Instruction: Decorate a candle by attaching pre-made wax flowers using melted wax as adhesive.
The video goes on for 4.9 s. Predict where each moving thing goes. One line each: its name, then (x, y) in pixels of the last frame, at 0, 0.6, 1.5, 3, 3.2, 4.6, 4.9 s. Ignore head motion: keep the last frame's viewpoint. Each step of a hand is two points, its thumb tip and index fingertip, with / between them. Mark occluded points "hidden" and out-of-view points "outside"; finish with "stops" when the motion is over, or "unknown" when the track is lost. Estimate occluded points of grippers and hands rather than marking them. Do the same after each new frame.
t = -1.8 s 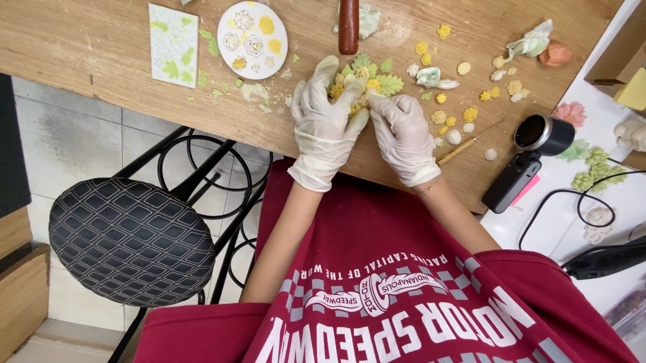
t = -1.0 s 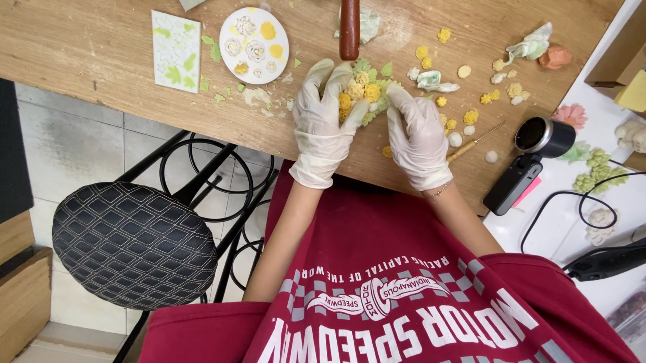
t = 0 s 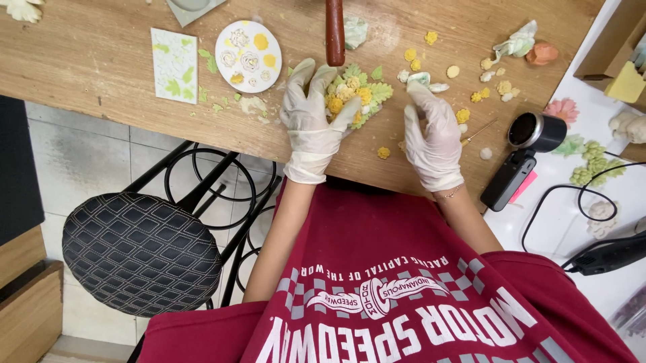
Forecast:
small yellow wax flower: hidden (318, 125) (332, 141) hidden hidden hidden hidden
left hand: (360, 101)/(333, 70) (488, 254)/(476, 231) (326, 138)/(327, 113) (402, 111)/(408, 90) (398, 111)/(409, 88) (383, 145)/(391, 124) unknown
right hand: (409, 108)/(412, 89) (530, 147)/(500, 104) (471, 216)/(463, 204) (480, 200)/(467, 191) (481, 197)/(468, 189) (483, 199)/(471, 190) (467, 182)/(455, 171)

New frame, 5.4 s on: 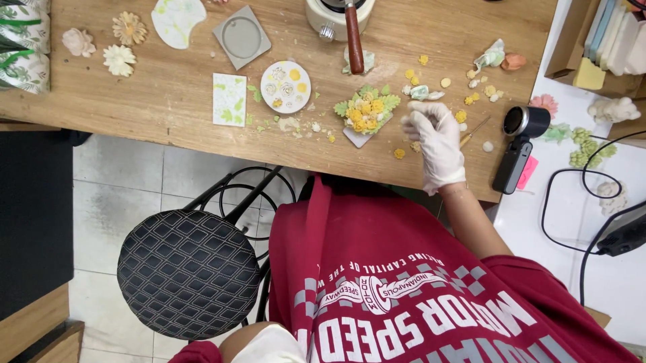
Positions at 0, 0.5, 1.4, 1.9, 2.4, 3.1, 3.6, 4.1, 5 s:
right hand: (415, 113)/(413, 107) (358, 123)/(362, 102) (365, 123)/(365, 101) (366, 109)/(367, 98) (366, 106)/(373, 108) (362, 112)/(368, 109) (425, 83)/(420, 86) (387, 119)/(399, 96) (406, 112)/(413, 102)

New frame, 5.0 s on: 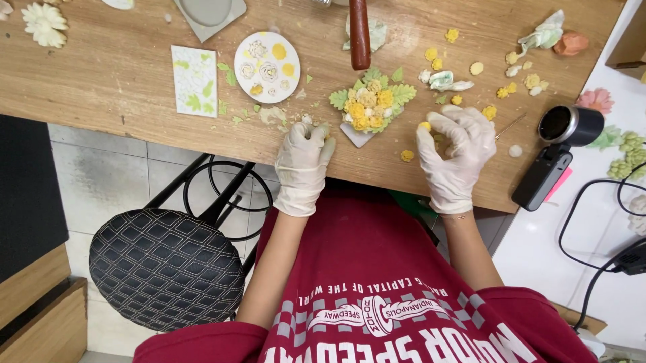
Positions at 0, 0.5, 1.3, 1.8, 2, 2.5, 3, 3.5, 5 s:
left hand: (332, 144)/(325, 125) (349, 117)/(348, 107) (373, 109)/(382, 85) (383, 106)/(378, 95) (376, 100)/(374, 95) (378, 96)/(369, 96) (375, 93)/(361, 93) (376, 96)/(360, 97) (327, 131)/(317, 118)
right hand: (421, 130)/(432, 122) (423, 146)/(440, 133) (436, 148)/(453, 134) (438, 149)/(453, 135) (442, 149)/(454, 136) (445, 150)/(455, 136) (446, 148)/(458, 135) (433, 149)/(452, 131) (407, 150)/(422, 137)

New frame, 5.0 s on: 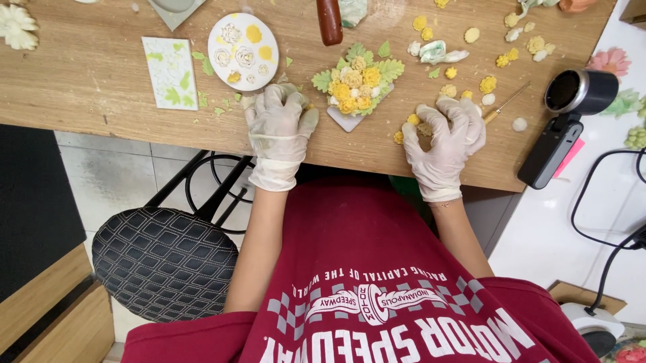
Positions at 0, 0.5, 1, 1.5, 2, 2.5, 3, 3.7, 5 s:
left hand: (316, 114)/(304, 101) (314, 111)/(306, 103) (313, 104)/(307, 101) (314, 105)/(306, 92) (354, 104)/(355, 83) (361, 104)/(364, 76) (364, 95)/(360, 64) (368, 94)/(377, 44) (367, 93)/(375, 47)
right hand: (405, 128)/(420, 113) (418, 131)/(433, 112) (421, 130)/(434, 114) (421, 131)/(433, 115) (428, 129)/(437, 116) stops

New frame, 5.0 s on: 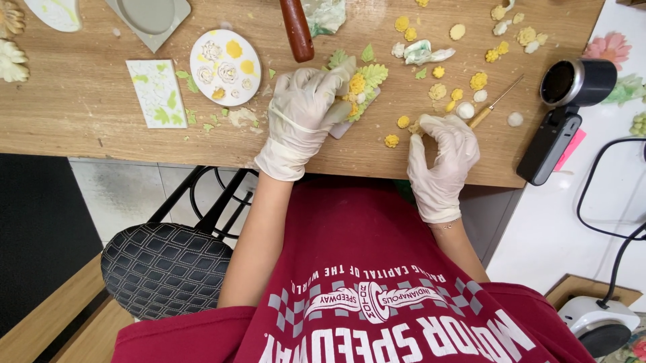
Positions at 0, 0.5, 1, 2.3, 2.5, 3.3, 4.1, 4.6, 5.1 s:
candle decorated with wax flowers and leaves: (358, 89) (358, 89) (358, 89) (358, 89) (358, 89) (358, 89) (336, 103) (321, 109) (318, 111)
left hand: (349, 105)/(351, 62) (350, 110)/(349, 60) (337, 114)/(336, 76) (336, 113)/(333, 68) (337, 111)/(336, 71) (304, 115)/(281, 81) (301, 101)/(290, 74) (283, 126)/(266, 96) (290, 139)/(273, 108)
right hand: (416, 138)/(424, 126) (416, 138)/(423, 128) (391, 140)/(396, 126) (398, 146)/(403, 131) (398, 146)/(404, 131) (406, 139)/(417, 123) outside outside unknown

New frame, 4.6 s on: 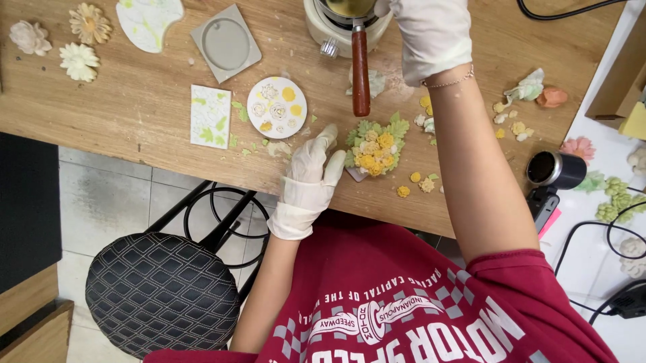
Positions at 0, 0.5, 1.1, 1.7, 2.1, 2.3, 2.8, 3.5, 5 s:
candle decorated with wax flowers and leaves: (376, 147) (374, 148) (387, 146) (400, 142) (389, 140) stops
metal spoon with wire handle: hidden hidden (490, 89) (483, 157) (458, 163) (436, 164) (417, 159) (420, 164) hidden
tiny yellow wax flower: hidden hidden hidden hidden hidden (359, 151) (346, 164) (382, 160) (377, 162)
left hand: (341, 155)/(332, 129) (348, 166)/(341, 139) (378, 168)/(382, 143) (391, 160)/(395, 146) (392, 156)/(385, 149) (362, 155)/(360, 149) (346, 168)/(342, 158) (375, 164)/(383, 152) (370, 168)/(375, 154)

